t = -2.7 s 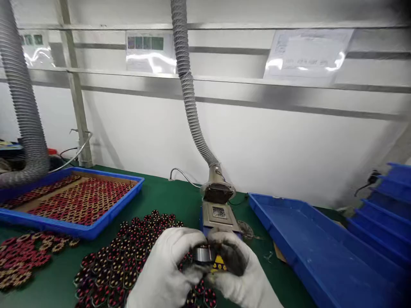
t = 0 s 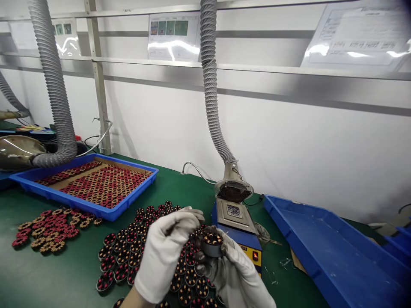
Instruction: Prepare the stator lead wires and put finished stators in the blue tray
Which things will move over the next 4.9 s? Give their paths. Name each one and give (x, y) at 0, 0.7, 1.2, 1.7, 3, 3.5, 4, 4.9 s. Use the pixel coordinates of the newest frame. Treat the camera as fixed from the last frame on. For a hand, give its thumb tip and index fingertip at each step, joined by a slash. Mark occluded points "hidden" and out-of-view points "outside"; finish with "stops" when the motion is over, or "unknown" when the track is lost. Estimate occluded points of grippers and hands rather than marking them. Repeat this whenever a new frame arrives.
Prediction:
round stator with copper windings: (211, 241) (211, 244) (216, 248) (216, 248) (218, 245) (220, 246) (211, 249) (229, 236)
left hand: (189, 223)/(198, 224) (197, 239)/(209, 236) (208, 246)/(216, 242) (204, 244)/(212, 246) (210, 245)/(208, 211) (211, 239)/(211, 219) (205, 230)/(204, 216) unknown
right hand: (225, 246)/(216, 230) (222, 245)/(214, 229) (227, 246)/(214, 236) (226, 248)/(219, 230) (210, 251)/(229, 239) (212, 252)/(231, 252) (207, 258)/(223, 256) (222, 241)/(236, 228)

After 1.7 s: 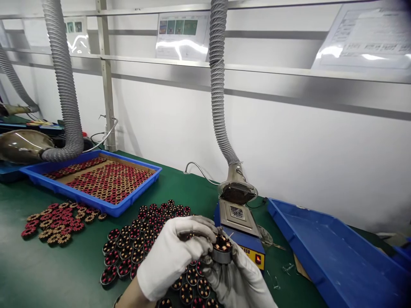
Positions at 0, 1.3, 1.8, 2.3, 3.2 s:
round stator with copper windings: (222, 249) (224, 245) (227, 247) (217, 249) (235, 237)
left hand: (210, 244)/(220, 246) (217, 245)/(215, 211) (218, 239)/(218, 219) (212, 230)/(210, 216) unknown
right hand: (233, 250)/(225, 231) (216, 252)/(236, 240) (217, 252)/(238, 253) (212, 258)/(230, 257) (228, 242)/(242, 230)

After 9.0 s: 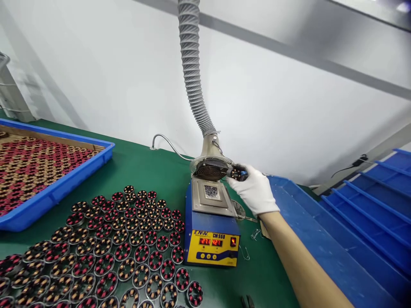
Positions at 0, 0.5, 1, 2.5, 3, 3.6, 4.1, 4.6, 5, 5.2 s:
round stator with copper windings: (239, 174) (239, 246) hidden hidden hidden hidden hidden hidden hidden hidden
right hand: (230, 175)/(233, 166) (223, 259)/(246, 233) unknown

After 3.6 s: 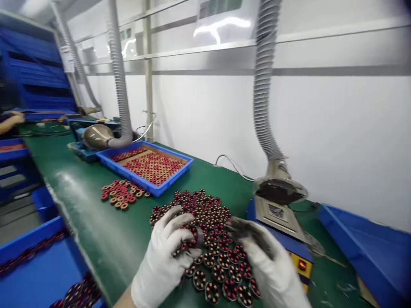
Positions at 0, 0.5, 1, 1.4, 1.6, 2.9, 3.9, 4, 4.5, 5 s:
round stator with red windings: (189, 238) (318, 254) (297, 259) (287, 255) (283, 248) (266, 240) (271, 240) (273, 242) (275, 233) (274, 238)
left hand: (190, 244)/(190, 239) (271, 259)/(312, 245) (285, 259)/(303, 250) (287, 261)/(296, 247) (270, 248)/(287, 240) (253, 234)/(267, 229) (250, 236)/(271, 240) (249, 231)/(267, 239) (255, 227)/(266, 235) (251, 218)/(251, 210)
right hand: (245, 244)/(242, 228) (292, 257)/(295, 230) (317, 255)/(311, 255) (297, 255)/(299, 250) (354, 256)/(340, 244) (272, 238)/(263, 221) (287, 244)/(271, 225) (289, 248)/(270, 225) (272, 242)/(273, 224) (261, 238)/(286, 245)

